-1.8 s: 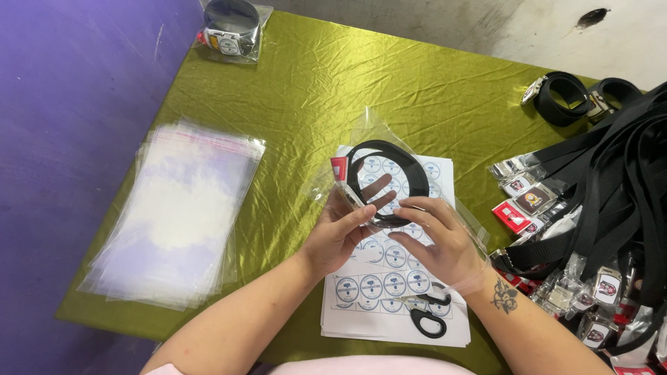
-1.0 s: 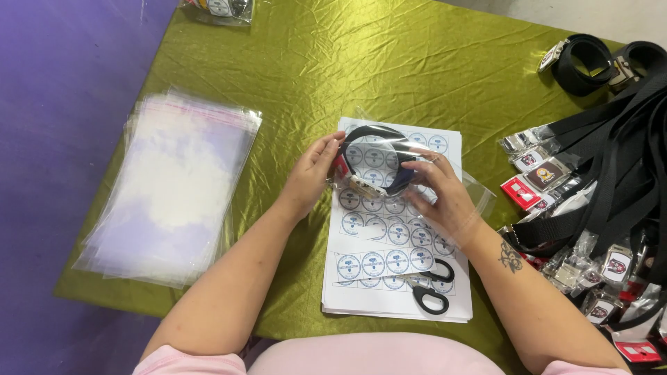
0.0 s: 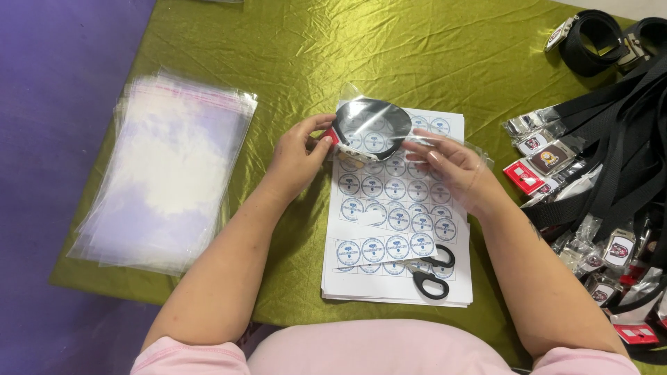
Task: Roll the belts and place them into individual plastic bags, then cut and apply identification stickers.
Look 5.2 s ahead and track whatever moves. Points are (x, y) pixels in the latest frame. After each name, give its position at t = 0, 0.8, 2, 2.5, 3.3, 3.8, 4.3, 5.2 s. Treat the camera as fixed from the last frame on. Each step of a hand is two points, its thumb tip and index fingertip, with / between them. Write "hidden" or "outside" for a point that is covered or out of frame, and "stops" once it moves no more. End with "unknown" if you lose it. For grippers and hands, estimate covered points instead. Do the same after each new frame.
clear plastic bag: (402, 142) (410, 130) stops
black-handled scissors: (426, 268) (426, 268) (430, 255) (424, 259) (420, 256) (417, 256) (418, 256) (417, 262)
strip of round blue stickers: (385, 249) (391, 245) (368, 194) (374, 223) (377, 228) (374, 226) (372, 224) (361, 253)
single round blue sticker: (421, 245) (427, 241) (404, 169) (411, 199) (414, 203) (412, 199) (409, 195) (409, 210)
left hand: (331, 140)/(336, 117) (388, 257)/(379, 217) (380, 182)/(375, 188) (389, 209)/(377, 218) (392, 213)/(378, 221) (392, 210)/(380, 218) (392, 210)/(389, 194) (389, 225)/(410, 206)
right hand: (425, 154)/(413, 132) (442, 242)/(444, 230) (442, 274)/(412, 261) (429, 269)/(410, 271) (423, 264)/(408, 266) (416, 270)/(418, 269) (412, 271)/(426, 268) (410, 280)/(425, 274)

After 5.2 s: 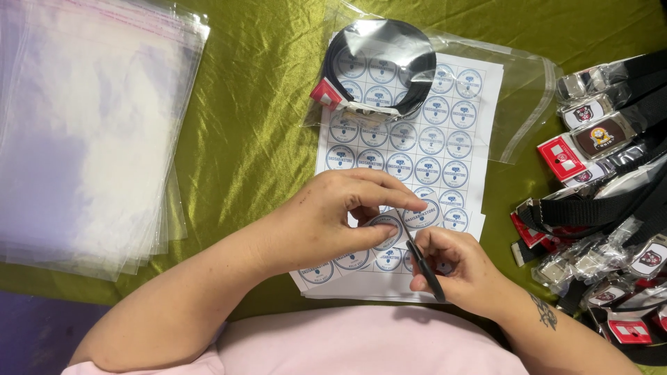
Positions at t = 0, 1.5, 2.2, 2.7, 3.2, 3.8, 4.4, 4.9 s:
coiled black belt with red tag: (378, 70) (378, 70) (378, 70) (373, 67) (373, 77) (372, 81) (377, 85) (380, 87)
clear plastic bag: (430, 83) (430, 83) (430, 83) (420, 86) (413, 111) (414, 113) (412, 120) (419, 112)
black-handled scissors: (418, 256) (426, 236) (416, 239) stops
strip of round blue stickers: (351, 253) (350, 234) (334, 234) stops
single round blue sticker: (421, 213) (404, 221) (551, 114) (429, 112) (382, 134) (364, 127) (355, 131) hidden
left hand: (393, 231)/(424, 210) (400, 226)/(414, 223) (358, 142)/(366, 79) (342, 132)/(343, 61) (342, 138)/(346, 75) (341, 141)/(346, 78) (344, 143)/(351, 82) (343, 136)/(356, 82)
right hand: (407, 282)/(425, 270) (436, 252)/(438, 231) (562, 121)/(566, 118) (449, 119)/(441, 106) (411, 143)/(399, 131) (399, 136)/(393, 119) (394, 144)/(372, 134) (450, 135)/(420, 113)

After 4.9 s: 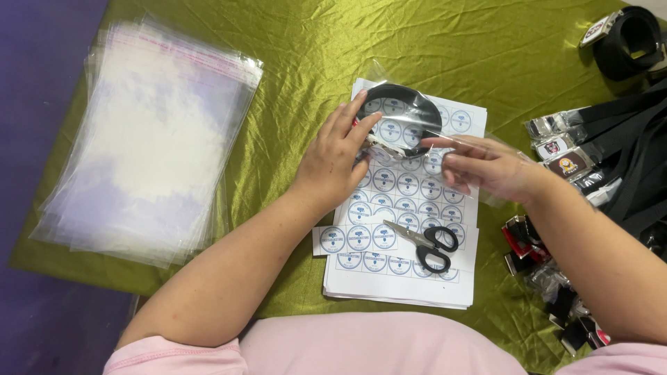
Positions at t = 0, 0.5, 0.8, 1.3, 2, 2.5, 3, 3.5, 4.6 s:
coiled black belt with red tag: (397, 121) (410, 125) (413, 125) (412, 149) (390, 156) (387, 151) (384, 153) (381, 160) (433, 122)
clear plastic bag: (429, 139) (458, 113) (455, 113) (460, 133) (431, 124) (427, 127) (427, 125) (410, 127) (439, 114)
left hand: (364, 159)/(379, 117) (397, 138)/(380, 95) (381, 124)/(366, 95) (370, 129)/(375, 100) (354, 123)/(354, 111) (356, 124)/(349, 117) (346, 117)/(342, 119) (333, 114)/(325, 133) (370, 138)/(367, 101)
right hand: (452, 160)/(427, 143) (516, 146)/(512, 136) (487, 118)/(485, 119) (516, 136)/(516, 134) (459, 142)/(466, 134) (462, 136)/(470, 131) (467, 133)/(476, 124) (463, 141)/(466, 129) (468, 138)/(457, 115)

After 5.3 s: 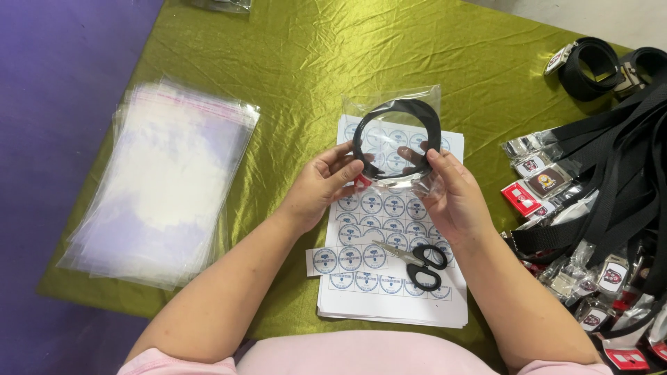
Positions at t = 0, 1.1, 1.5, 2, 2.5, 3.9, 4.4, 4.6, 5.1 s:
coiled black belt with red tag: (397, 142) outside outside outside outside outside stops
clear plastic bag: (396, 136) outside outside outside outside outside stops
black belt with white crest buckle: hidden hidden hidden hidden hidden (625, 172) (636, 124) (591, 88) (452, 117)
left hand: (361, 164)/(359, 143) outside outside (344, 13)/outside (345, 17)/outside (389, 149)/(388, 128) (406, 149)/(405, 120) (463, 156)/(462, 99) (435, 130)/(436, 125)
right hand: (431, 153)/(421, 146) (412, 162)/(404, 148) (412, 161)/(405, 148) (410, 160)/(402, 146) (408, 161)/(401, 148) (615, 181)/(625, 168) outside (618, 89)/(646, 55) (478, 143)/(473, 121)

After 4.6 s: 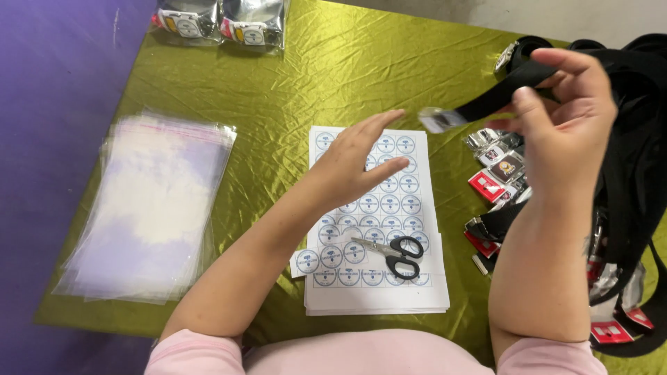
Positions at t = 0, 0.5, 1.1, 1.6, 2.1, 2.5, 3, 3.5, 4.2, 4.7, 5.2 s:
black belt with white crest buckle: (500, 94) (391, 130) (339, 147) (342, 146) (314, 131) (299, 122) (338, 140) (345, 146) (350, 151) (379, 168) (401, 162)
left hand: (406, 163)/(401, 112) (365, 144)/(369, 139) (304, 89)/(297, 99) (307, 92)/(297, 99) (232, 56)/(225, 61) (239, 58)/(230, 64) (322, 110)/(315, 107) (329, 114)/(321, 114) (340, 122)/(335, 121) (369, 175)/(375, 168) (332, 186)/(341, 151)
right hand: (521, 93)/(535, 63) (424, 149)/(417, 130) (369, 214)/(387, 207) (372, 217)/(392, 210) (522, 220)/(482, 202) (645, 199)/(612, 178) (395, 183)/(373, 161) (374, 198)/(373, 191) (370, 203)/(376, 199) (382, 195)/(405, 133) (418, 167)/(429, 143)

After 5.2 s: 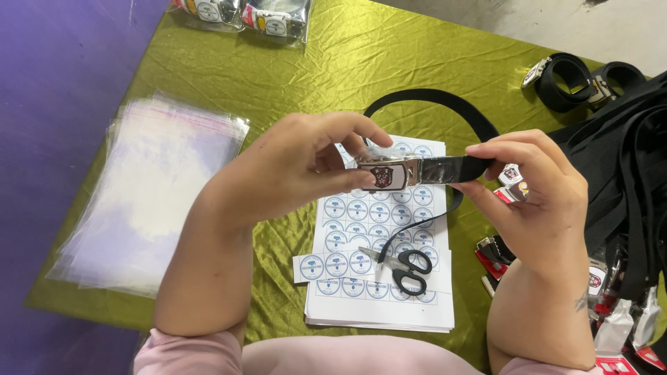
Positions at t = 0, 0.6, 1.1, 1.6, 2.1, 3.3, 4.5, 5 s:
black belt with white crest buckle: (443, 169) (449, 163) (433, 178) (431, 184) (437, 197) (415, 214) (404, 201) (415, 211)
left hand: (370, 187)/(385, 152) (375, 181)/(392, 149) (379, 157)/(362, 192) (376, 153)/(355, 193) (415, 229)/(425, 196) (399, 240)/(385, 223) (363, 193)/(359, 194) (402, 208)/(389, 206)
right hand: (455, 176)/(472, 152) (463, 170)/(477, 153) (466, 172)/(460, 182) (461, 176)/(460, 195) (448, 193)/(442, 183) (422, 229)/(427, 205) (449, 208)/(451, 210) (439, 216)/(441, 213)

